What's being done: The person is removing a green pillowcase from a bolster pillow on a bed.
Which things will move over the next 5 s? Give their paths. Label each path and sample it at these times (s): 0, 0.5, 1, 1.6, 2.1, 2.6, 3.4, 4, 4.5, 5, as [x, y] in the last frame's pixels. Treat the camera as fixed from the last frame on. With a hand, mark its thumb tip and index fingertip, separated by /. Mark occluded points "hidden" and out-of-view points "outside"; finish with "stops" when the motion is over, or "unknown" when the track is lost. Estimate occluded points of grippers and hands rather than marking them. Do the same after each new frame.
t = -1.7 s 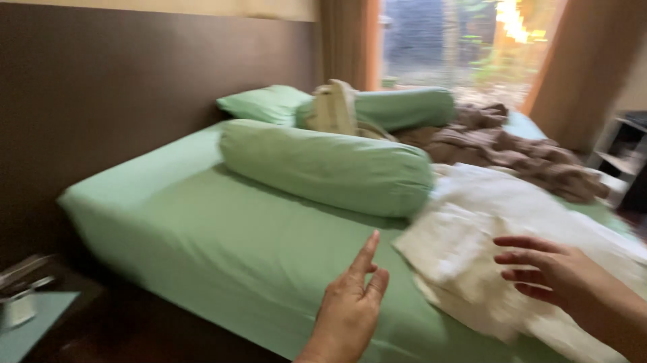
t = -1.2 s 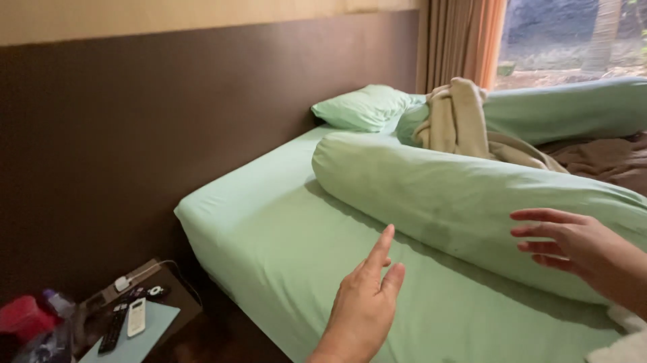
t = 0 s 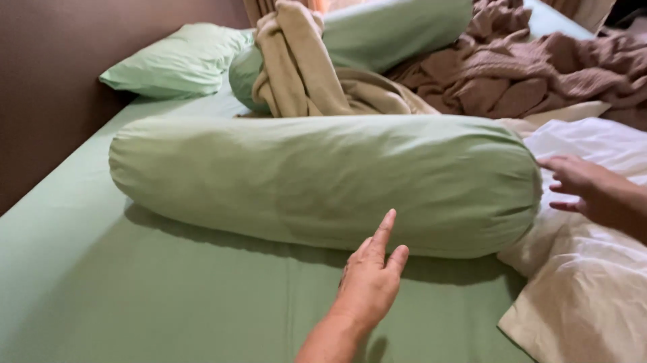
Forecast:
green bolster pillow in drawstring pillowcase: [323, 184] [359, 177] [317, 178] [359, 185] outside outside outside outside outside [324, 226]
left hand: [401, 253]/[391, 215] [399, 263]/[387, 231] [399, 226]/[377, 189] [520, 314]/[408, 222] unknown
right hand: [542, 161]/[538, 164] [530, 149]/[530, 167] [481, 196]/[468, 171] outside/[509, 307] unknown

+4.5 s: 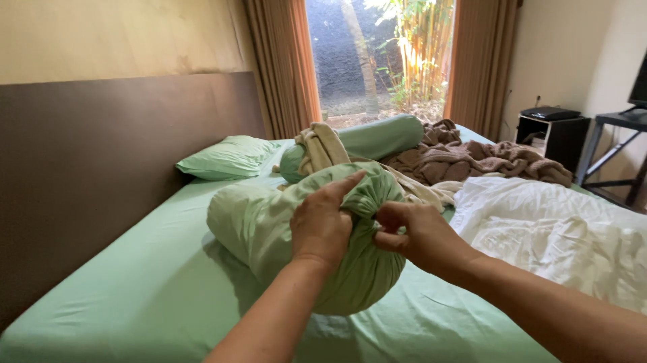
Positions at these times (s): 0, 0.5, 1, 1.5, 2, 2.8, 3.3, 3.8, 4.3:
green bolster pillow in drawstring pillowcase: [288, 232] [325, 192] [373, 181] [410, 179] [388, 189] [357, 193] [350, 202] [351, 199] [356, 193]
left hand: [336, 209]/[363, 174] [385, 168]/[414, 161] [405, 147]/[423, 139] [430, 157]/[443, 146] [474, 203]/[473, 171] [454, 219]/[462, 221] [459, 233]/[460, 231] [452, 232]/[463, 227] [455, 224]/[459, 221]
right hand: [372, 240]/[380, 231] [404, 187]/[413, 183] [435, 169]/[427, 159] [457, 179]/[446, 172] [472, 191]/[472, 187] [464, 221]/[467, 222] [475, 232]/[472, 233] [485, 235]/[481, 240] [487, 219]/[482, 220]

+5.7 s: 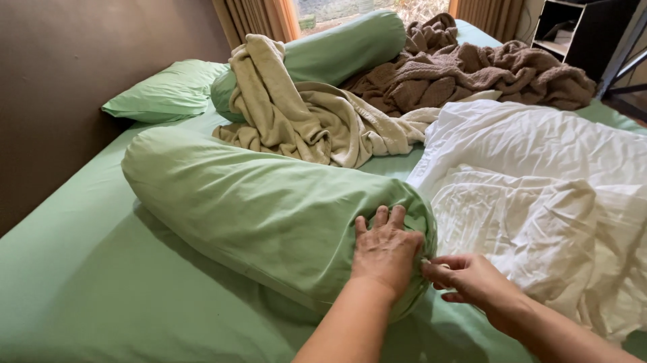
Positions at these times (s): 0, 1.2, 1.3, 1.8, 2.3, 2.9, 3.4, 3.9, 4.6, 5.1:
green bolster pillow in drawstring pillowcase: [273, 217] [284, 197] [283, 193] [281, 190] [282, 190] [285, 188] [257, 195] [128, 186] [126, 170] [113, 162]
left hand: [414, 249]/[409, 254] [437, 265]/[435, 260] [443, 256]/[438, 256] [440, 259]/[435, 254] [437, 262]/[437, 256] [459, 272]/[448, 242] [410, 176]/[398, 170] [176, 12]/[173, 7] [200, 55]/[210, 58] [203, 70]/[213, 73]
right hand: [427, 268]/[420, 277] [470, 249]/[469, 251] [472, 249]/[469, 243] [467, 243]/[461, 230] [454, 261]/[450, 260] [466, 249]/[462, 251] [419, 157]/[418, 160] outside [180, 49]/[193, 29] [176, 62]/[188, 50]

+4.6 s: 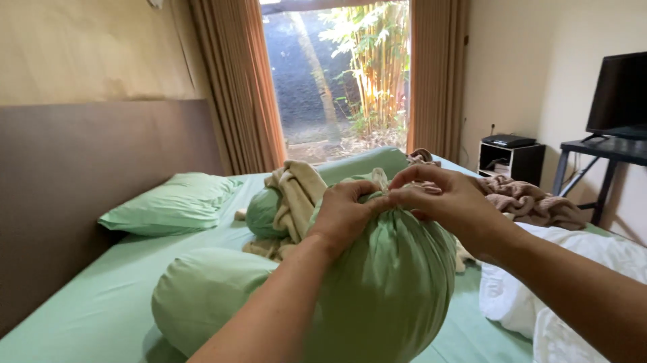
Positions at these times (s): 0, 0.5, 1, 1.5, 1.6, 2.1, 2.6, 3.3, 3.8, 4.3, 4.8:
green bolster pillow in drawstring pillowcase: [308, 292] [297, 284] [292, 286] [289, 287] [290, 287] [293, 288] [295, 286] [321, 297] [351, 305] [361, 301] [372, 288]
left hand: [393, 203]/[385, 202] [394, 214]/[384, 212] [397, 224]/[386, 217] [404, 226]/[393, 216] [406, 227]/[395, 217] [402, 229]/[394, 221] [409, 234]/[399, 224] [391, 260]/[392, 253] [504, 300]/[503, 298] outside/[552, 336] outside/[529, 352]
right hand: [391, 202]/[393, 186] [390, 211]/[397, 203] [397, 217]/[398, 209] [414, 214]/[415, 211] [430, 208]/[426, 207] [511, 184]/[507, 191] [410, 235]/[405, 217] [453, 267]/[440, 265] [547, 284]/[542, 304] [548, 300]/[518, 274] [588, 314]/[565, 302]

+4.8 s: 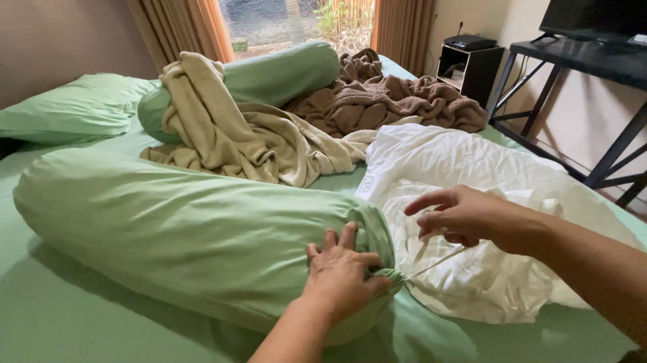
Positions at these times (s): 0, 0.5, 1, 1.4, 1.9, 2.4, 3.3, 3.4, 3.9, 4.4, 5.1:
green bolster pillow in drawstring pillowcase: [207, 242] [214, 252] [219, 249] [226, 242] [251, 243] [249, 257] [244, 281] [239, 277] [233, 273] [231, 271] [238, 272]
left hand: [387, 285]/[379, 267] [376, 282]/[360, 264] [392, 275]/[384, 270] [411, 277]/[409, 265] [408, 261]/[419, 266] [378, 302]/[379, 299] outside outside outside/[367, 330] outside/[401, 344] [409, 343]/[390, 316]
right hand: [415, 227]/[405, 216] [467, 278]/[482, 285] [450, 252]/[449, 242] [410, 265]/[405, 256] [403, 244]/[409, 236] [448, 234]/[443, 221] [446, 219]/[440, 230] [444, 210]/[439, 223] [420, 218]/[419, 257] [425, 235]/[422, 238] [427, 224]/[424, 232]

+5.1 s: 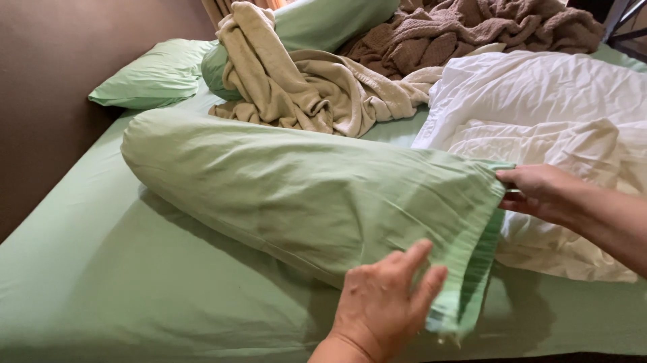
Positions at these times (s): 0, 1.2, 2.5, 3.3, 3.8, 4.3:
green bolster pillow in drawstring pillowcase: [298, 200] [315, 209] [290, 161] [309, 167] [313, 151] [311, 153]
left hand: [440, 269]/[427, 246] [285, 219]/[293, 189] [202, 183]/[207, 192] [181, 210]/[189, 212] [212, 194]/[203, 211] [244, 183]/[230, 202]
right hand: [497, 174]/[492, 183] [345, 206]/[390, 173] [370, 81]/[373, 86] [302, 211]/[308, 176] [264, 218]/[300, 170] [247, 245]/[287, 169]

